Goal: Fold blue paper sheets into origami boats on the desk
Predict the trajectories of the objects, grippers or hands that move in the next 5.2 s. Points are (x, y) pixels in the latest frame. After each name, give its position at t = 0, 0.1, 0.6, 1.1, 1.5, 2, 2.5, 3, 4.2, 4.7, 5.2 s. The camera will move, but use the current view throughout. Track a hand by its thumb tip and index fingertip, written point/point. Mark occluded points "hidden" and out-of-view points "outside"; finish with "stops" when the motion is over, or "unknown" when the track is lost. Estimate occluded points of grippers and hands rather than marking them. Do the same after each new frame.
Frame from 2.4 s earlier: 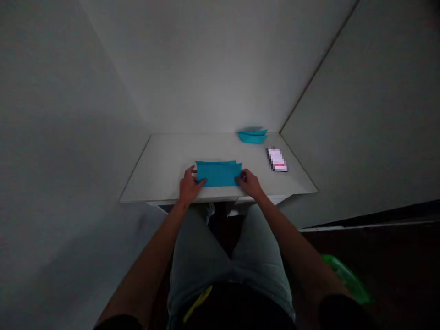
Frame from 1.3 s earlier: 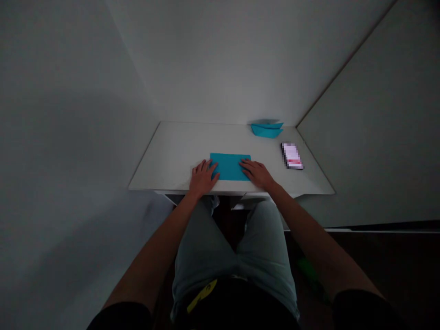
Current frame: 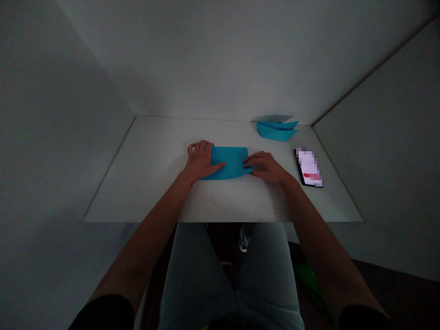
blue origami paper sheet: (227, 162) (224, 160) (222, 162) (232, 148) (231, 148) (232, 150) (233, 150) (232, 150) (232, 149) (231, 159) (232, 159)
left hand: (223, 163)/(215, 145) (224, 157)/(219, 139) (219, 152)/(217, 143) (223, 163)/(221, 150) (218, 161)/(225, 151) (218, 165)/(225, 146) (215, 153)/(222, 144) (224, 162)/(224, 157) (218, 154)/(228, 150) (224, 159)/(227, 158) (224, 171)/(230, 157)
right hand: (246, 170)/(244, 168) (241, 164)/(241, 163) (234, 158)/(235, 148) (235, 154)/(235, 153) (238, 156)/(237, 149) (239, 159)/(237, 148) (239, 160)/(237, 148) (237, 161)/(235, 149) (239, 159)/(234, 149) (239, 155)/(234, 150) (239, 170)/(236, 157)

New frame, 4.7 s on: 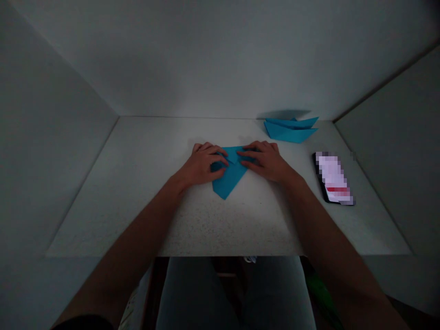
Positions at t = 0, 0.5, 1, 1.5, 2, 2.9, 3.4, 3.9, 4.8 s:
blue origami paper sheet: (232, 168) (233, 168) (231, 167) (230, 164) (231, 165) (234, 163) (234, 163) (231, 165) (229, 156)
black smartphone: (333, 179) (333, 179) (333, 179) (333, 179) (333, 179) (343, 179) (357, 179) stops
left hand: (223, 169)/(227, 166) (224, 183)/(231, 165) (224, 175)/(229, 163) (221, 171)/(220, 161) (226, 164)/(231, 155) (222, 161)/(229, 158) (223, 162)/(228, 155) (224, 168)/(215, 154) (218, 153)/(217, 151)
right hand: (242, 162)/(237, 155) (243, 183)/(239, 166) (246, 164)/(244, 163) (245, 162)/(246, 158) (244, 155)/(241, 145) (293, 175)/(306, 163) (273, 162)/(274, 154) (244, 162)/(249, 160) (245, 159)/(245, 155)

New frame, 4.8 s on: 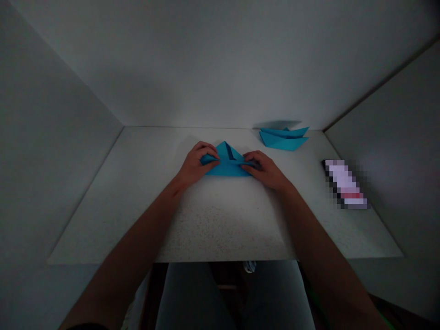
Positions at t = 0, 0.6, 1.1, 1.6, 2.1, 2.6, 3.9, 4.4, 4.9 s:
blue origami paper sheet: (228, 163) (231, 160) (232, 153) (234, 164) (231, 157) (234, 171) (242, 154) stops
left hand: (217, 160)/(216, 159) (225, 166)/(224, 153) (214, 155)/(205, 137) (224, 165)/(219, 148) (215, 157)/(218, 156) (224, 180)/(223, 175) (209, 153)/(215, 144) (215, 156)/(216, 148) (217, 154)/(215, 153)
right hand: (242, 167)/(243, 162) (244, 168)/(243, 160) (249, 157)/(248, 153) (250, 161)/(251, 145) (253, 155)/(252, 152) (256, 159)/(250, 158) (260, 150)/(265, 137) stops

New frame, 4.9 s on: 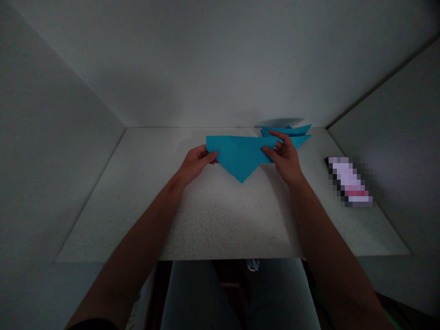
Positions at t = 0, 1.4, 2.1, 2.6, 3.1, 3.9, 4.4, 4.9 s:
blue origami paper sheet: (241, 155) (233, 151) (240, 142) (236, 144) (236, 144) (236, 141) (238, 144) (240, 156)
left hand: (218, 153)/(217, 153) (213, 149)/(209, 142) (216, 150)/(214, 149) (218, 154)/(211, 150) (219, 157)/(215, 151) (218, 154)/(210, 146) (216, 152)/(212, 151) (222, 168)/(224, 153)
right hand: (262, 148)/(268, 133) (259, 153)/(262, 141) (261, 148)/(266, 153) (261, 147)/(260, 144) (256, 151)/(258, 143) (259, 149)/(261, 141) (258, 150)/(261, 141) (253, 155)/(252, 144)

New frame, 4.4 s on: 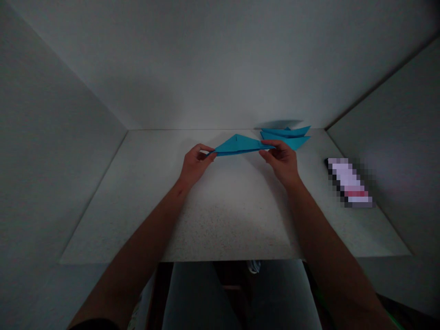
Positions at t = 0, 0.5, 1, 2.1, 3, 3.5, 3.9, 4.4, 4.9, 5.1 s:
blue origami paper sheet: (238, 146) (240, 158) (244, 163) (232, 164) (231, 172) (231, 173) (232, 172) (235, 159) stops
left hand: (216, 154)/(212, 152) (222, 170)/(224, 154) (233, 184)/(237, 164) (217, 163)/(223, 157) (218, 166)/(222, 157) (219, 166)/(222, 159) (222, 168)/(218, 162) (220, 157)/(219, 154) (222, 160)/(219, 153) (225, 165)/(221, 163)
right hand: (258, 151)/(261, 143) (252, 157)/(252, 146) (241, 164)/(243, 148) (247, 162)/(244, 158) (244, 166)/(245, 165) (243, 172)/(247, 168) (244, 171)/(250, 168) (249, 159)/(248, 149) (246, 161)/(246, 155) (247, 159)/(249, 155)

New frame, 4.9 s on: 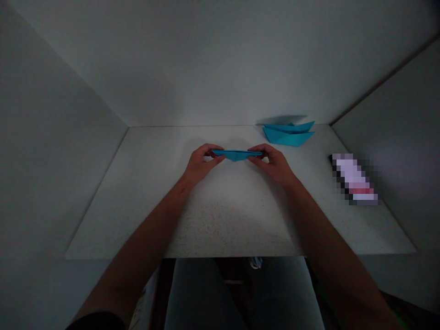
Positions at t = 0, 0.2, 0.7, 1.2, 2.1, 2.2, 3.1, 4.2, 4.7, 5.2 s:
blue origami paper sheet: (237, 155) (238, 158) (234, 167) (233, 162) (235, 159) (237, 154) (234, 156) (229, 151) (266, 142) (288, 149)
left hand: (224, 157)/(221, 150) (227, 162)/(223, 160) (237, 178)/(236, 158) (223, 160)/(230, 152) (225, 152)/(224, 157) (223, 149)/(221, 154) (231, 158)/(225, 160) (197, 133)/(208, 139) (190, 132)/(199, 138) (195, 136)/(204, 139)
right hand: (248, 158)/(248, 151) (250, 155)/(251, 152) (235, 169)/(235, 152) (242, 162)/(235, 149) (244, 155)/(247, 158) (247, 152)/(251, 155) (240, 160)/(245, 156) (246, 159)/(247, 153) (288, 146)/(283, 150) (318, 140)/(318, 139)

